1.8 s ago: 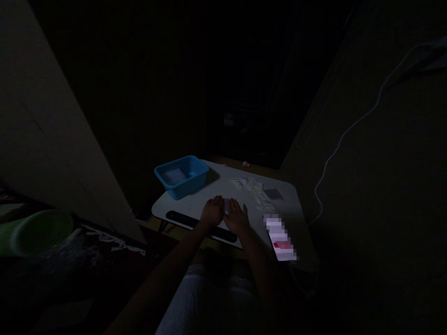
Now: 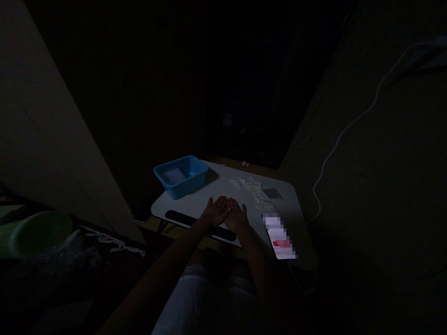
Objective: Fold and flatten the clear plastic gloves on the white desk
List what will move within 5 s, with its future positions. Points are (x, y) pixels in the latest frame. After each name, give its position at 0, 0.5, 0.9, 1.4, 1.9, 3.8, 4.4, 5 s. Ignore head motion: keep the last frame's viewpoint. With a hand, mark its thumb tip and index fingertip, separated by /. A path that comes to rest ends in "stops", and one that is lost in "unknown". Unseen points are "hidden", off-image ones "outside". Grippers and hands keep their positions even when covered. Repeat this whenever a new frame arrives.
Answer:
left hand: (229, 209)/(229, 200) (229, 209)/(229, 201) (229, 209)/(229, 201) (227, 209)/(228, 202) (226, 210)/(227, 201) (214, 211)/(223, 205) (225, 215)/(226, 206) (230, 212)/(231, 204)
right hand: (225, 212)/(226, 200) (225, 212)/(226, 200) (225, 212)/(226, 200) (227, 211)/(234, 201) (236, 197)/(234, 198) unknown

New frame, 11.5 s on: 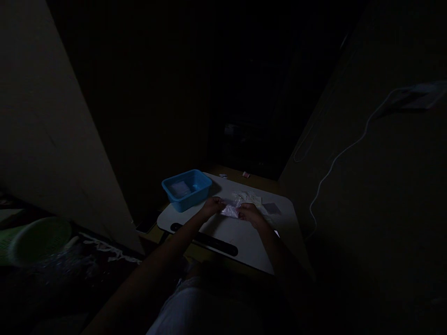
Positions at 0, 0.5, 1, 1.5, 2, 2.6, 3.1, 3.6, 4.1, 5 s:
clear plastic glove: (230, 210) (189, 180) (183, 183) (188, 188) stops
clear plastic glove: (269, 210) (269, 210) (269, 210) (269, 210) (269, 210) (269, 210) (265, 207) (261, 202) (241, 212) (237, 214)
blue plastic basket: (187, 189) (187, 189) (196, 191) stops
left hand: (226, 204)/(223, 207) (180, 182)/(179, 177) (173, 186)/(175, 179) (182, 185)/(183, 188) unknown
right hand: (236, 208)/(237, 210) (196, 179)/(195, 179) (186, 182)/(187, 184) (198, 185)/(195, 184) (196, 188)/(192, 183) unknown

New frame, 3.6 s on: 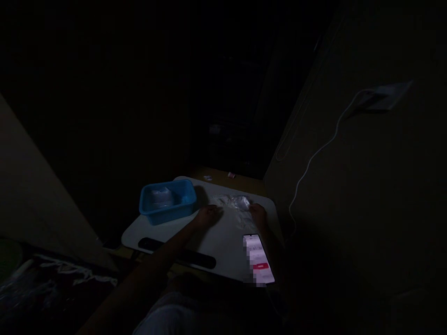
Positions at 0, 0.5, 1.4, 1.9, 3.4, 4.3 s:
clear plastic glove: (241, 207) (220, 219) (215, 222) (213, 224) (220, 212) (223, 216)
right hand: (245, 205)/(247, 202) (221, 224)/(221, 213) (222, 217)/(225, 223) (223, 213)/(223, 218) (229, 215)/(227, 217) (233, 223)/(231, 230)

